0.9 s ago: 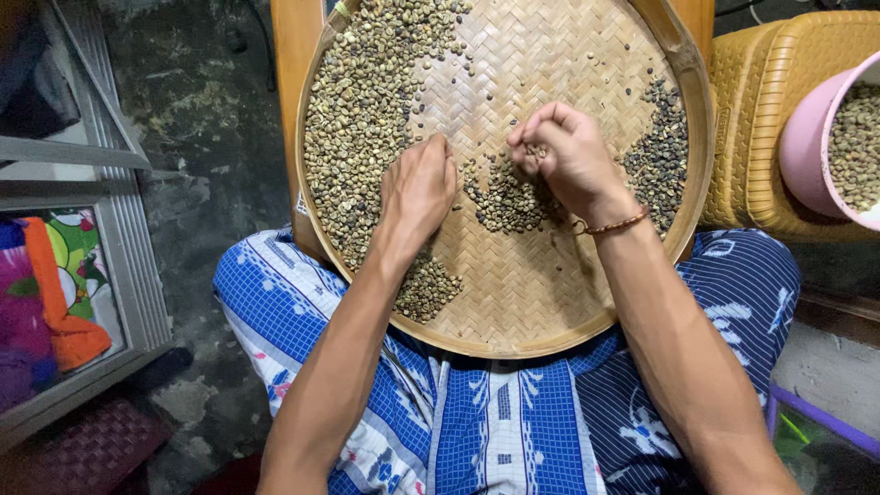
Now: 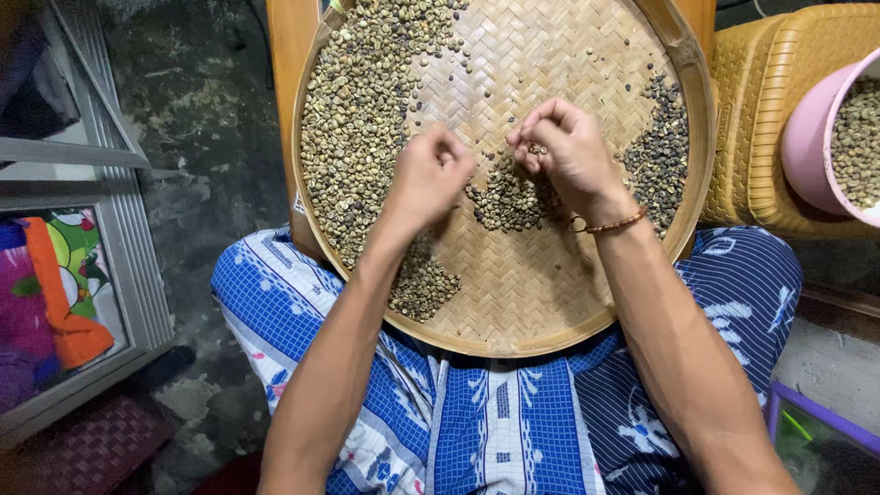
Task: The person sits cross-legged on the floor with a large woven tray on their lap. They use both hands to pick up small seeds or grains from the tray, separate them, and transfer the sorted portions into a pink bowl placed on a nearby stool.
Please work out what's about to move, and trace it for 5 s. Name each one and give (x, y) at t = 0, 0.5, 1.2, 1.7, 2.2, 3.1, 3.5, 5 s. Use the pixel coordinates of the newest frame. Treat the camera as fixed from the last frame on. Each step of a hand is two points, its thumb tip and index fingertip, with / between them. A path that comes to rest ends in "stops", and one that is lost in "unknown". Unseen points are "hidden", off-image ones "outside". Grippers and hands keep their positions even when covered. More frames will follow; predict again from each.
handful of green coffee beans: (536, 148) hidden hidden (545, 139) (521, 158) hidden hidden hidden
handful of green coffee beans: hidden hidden (419, 140) (424, 145) (430, 150) (441, 188) (447, 207) hidden
left hand: (461, 156)/(459, 160) (432, 154)/(434, 150) (427, 139)/(425, 131) (437, 135)/(435, 142) (455, 136)/(453, 144) (456, 210)/(447, 208) (453, 172)/(460, 200) (513, 244)/(501, 228)
right hand: (524, 131)/(527, 129) (492, 169)/(501, 167) (495, 154)/(506, 152) (535, 119)/(538, 120) (509, 162)/(515, 160) (518, 213)/(514, 201) (481, 240)/(491, 230) (543, 236)/(542, 237)

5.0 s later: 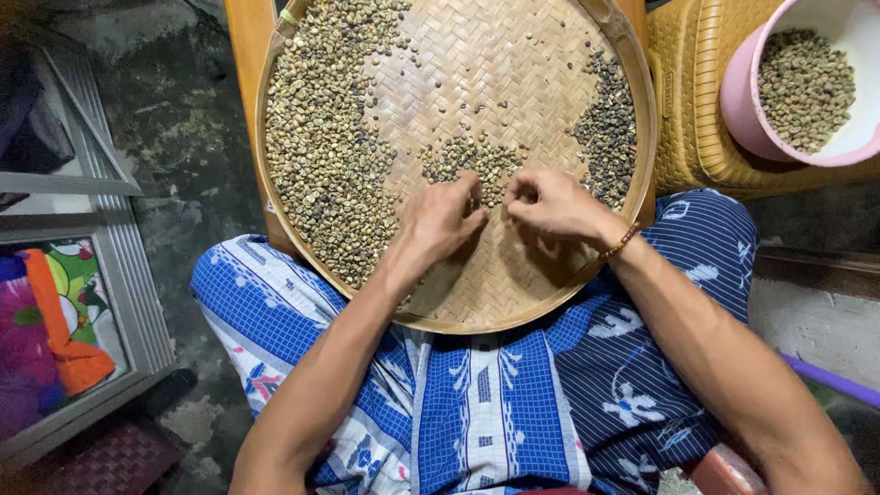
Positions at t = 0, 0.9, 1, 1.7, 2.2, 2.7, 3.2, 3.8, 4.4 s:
handful of green coffee beans: hidden hidden hidden (583, 148) outside hidden hidden hidden hidden
left hand: (484, 211)/(472, 197) (480, 203)/(464, 195) (476, 198)/(464, 198) (592, 115)/(608, 128) outside outside/(725, 16) (529, 148)/(518, 143) (498, 140)/(499, 137) (463, 111)/(479, 129)
right hand: (513, 201)/(513, 203) (492, 205)/(502, 198) (490, 206)/(498, 198) (626, 173)/(621, 180) outside (726, 70)/(722, 70) (545, 148)/(549, 142) (541, 142)/(549, 142) (523, 155)/(534, 155)

